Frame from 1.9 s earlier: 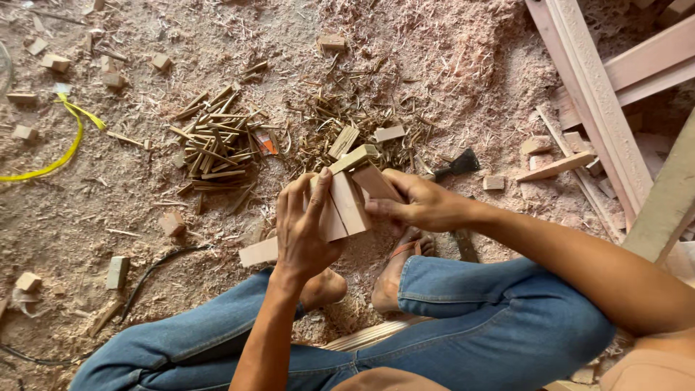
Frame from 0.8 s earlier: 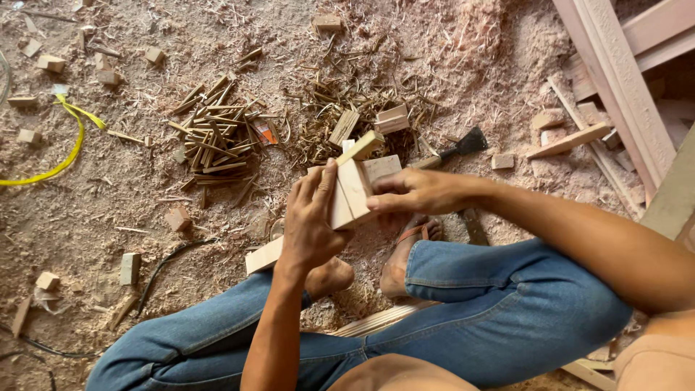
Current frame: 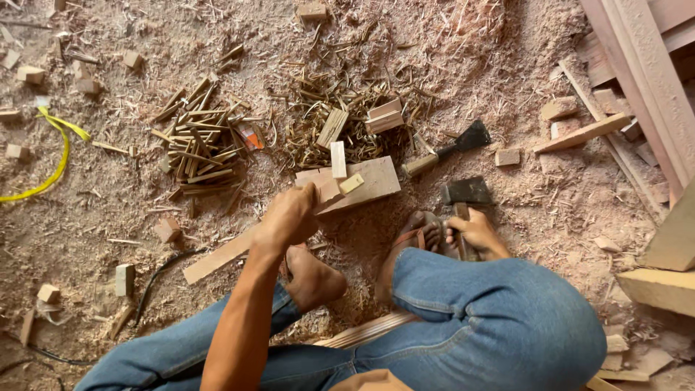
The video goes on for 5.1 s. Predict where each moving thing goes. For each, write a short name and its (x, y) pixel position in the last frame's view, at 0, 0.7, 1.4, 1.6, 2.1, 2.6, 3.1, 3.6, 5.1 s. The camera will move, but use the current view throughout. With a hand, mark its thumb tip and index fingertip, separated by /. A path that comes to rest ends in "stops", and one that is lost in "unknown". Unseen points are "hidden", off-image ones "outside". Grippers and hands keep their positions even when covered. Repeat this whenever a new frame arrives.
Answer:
wooden jig with long arm: (289, 213) (296, 201) (291, 206) (293, 201) (297, 218) (310, 190) (413, 176) (604, 390) hidden
hatchet with dark handle: (465, 213) (413, 173) (406, 187) (386, 162) (414, 180) (448, 193) stops
wide chisel with wooden handle: (445, 152) (445, 152) (445, 152) (445, 152) (445, 152) (445, 152) (445, 152) (445, 152) (412, 160)
small pale wood block: (338, 160) (338, 160) (338, 160) (338, 160) (338, 160) (338, 160) (338, 160) (338, 160) (272, 155)
left hand: (309, 210)/(307, 201) (322, 185)/(324, 171) (327, 182)/(325, 173) (331, 187)/(325, 179) (344, 207)/(339, 191) (366, 213)/(380, 215) (386, 199)/(429, 192) (305, 200)/(313, 180) (277, 159)/(260, 128)
right hand: (446, 218)/(447, 215) (402, 183)/(404, 183) (392, 187)/(399, 179) (390, 171)/(393, 165) (400, 189)/(407, 191) (470, 195)/(438, 197) (469, 218)/(460, 223) outside (416, 167)/(408, 153)

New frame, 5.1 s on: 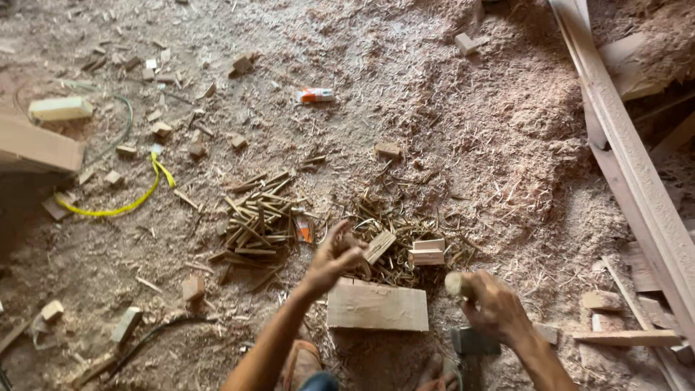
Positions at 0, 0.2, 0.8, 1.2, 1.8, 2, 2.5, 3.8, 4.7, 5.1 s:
wide chisel with wooden handle: (465, 291) (520, 258) (410, 288) (456, 277) (389, 305) (354, 318) (353, 313) (394, 270) (384, 263) (383, 261)
small pale wood block: (350, 248) (314, 229) (284, 243) (286, 239) (297, 234) (306, 238) (319, 264) (350, 389) outside outside
left hand: (355, 252)/(346, 223) (303, 226)/(310, 207) (260, 238)/(270, 222) (256, 231)/(276, 218) (264, 224)/(287, 213) (272, 227)/(297, 214) (290, 254)/(304, 235) (305, 365)/(317, 332) outside outside
right hand: (468, 299)/(463, 283) (481, 267)/(473, 253) (396, 274)/(407, 292) (445, 259)/(445, 276) (380, 289)/(385, 307) (344, 305)/(352, 320) (343, 303)/(353, 314) (379, 262)/(381, 273) (371, 260)/(377, 271) (370, 259)/(378, 267)

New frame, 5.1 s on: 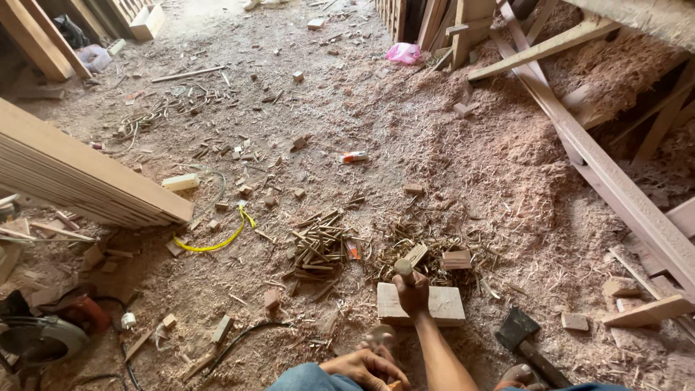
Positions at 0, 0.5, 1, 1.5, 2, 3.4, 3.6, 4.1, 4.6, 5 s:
wide chisel with wooden handle: (407, 276) (420, 270) (414, 274) (412, 266) (414, 270) (420, 258) (425, 260) (397, 300) (429, 280) (430, 284)
small pale wood block: (395, 386) (395, 385) (396, 385) (396, 385) hidden hidden hidden hidden (376, 353) (330, 278)
left hand: (387, 390)/(405, 381) outside/(401, 384) outside/(405, 386) outside/(404, 380) (386, 389)/(404, 380) (388, 387)/(402, 380) outside/(400, 385) (387, 386)/(396, 379) (366, 348)/(368, 335) (309, 271)/(332, 266)
right hand: (397, 276)/(403, 282) (407, 273)/(410, 283) (403, 271)/(404, 282) (400, 269)/(403, 270) (401, 270)/(406, 281) (411, 259)/(408, 269) (413, 261)/(413, 271) (394, 283)/(391, 292) (414, 271)/(417, 283) (414, 280)/(415, 290)

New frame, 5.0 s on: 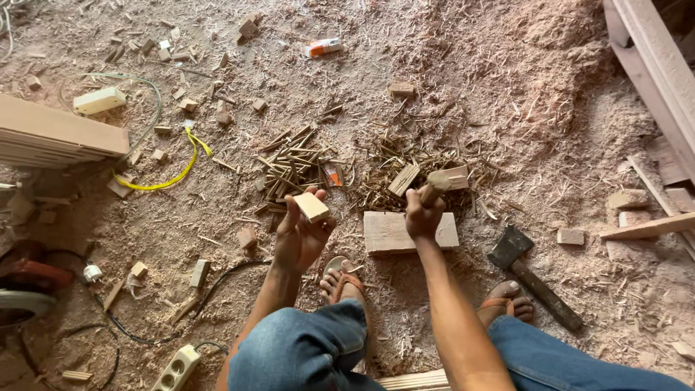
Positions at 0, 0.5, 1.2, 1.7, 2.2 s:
wide chisel with wooden handle: (430, 195) (416, 211) (395, 206) (408, 202) (421, 209)
small pale wood block: (312, 206) (405, 313) (425, 338) (420, 329) (323, 190)
left hand: (286, 201)/(312, 192) (394, 294)/(408, 283) (414, 347)/(437, 334) (409, 331)/(427, 320) (294, 196)/(315, 186)
right hand: (412, 193)/(413, 203) (401, 203)/(408, 217) (387, 205)/(391, 213) (396, 204)/(402, 212) (402, 208)/(407, 214)

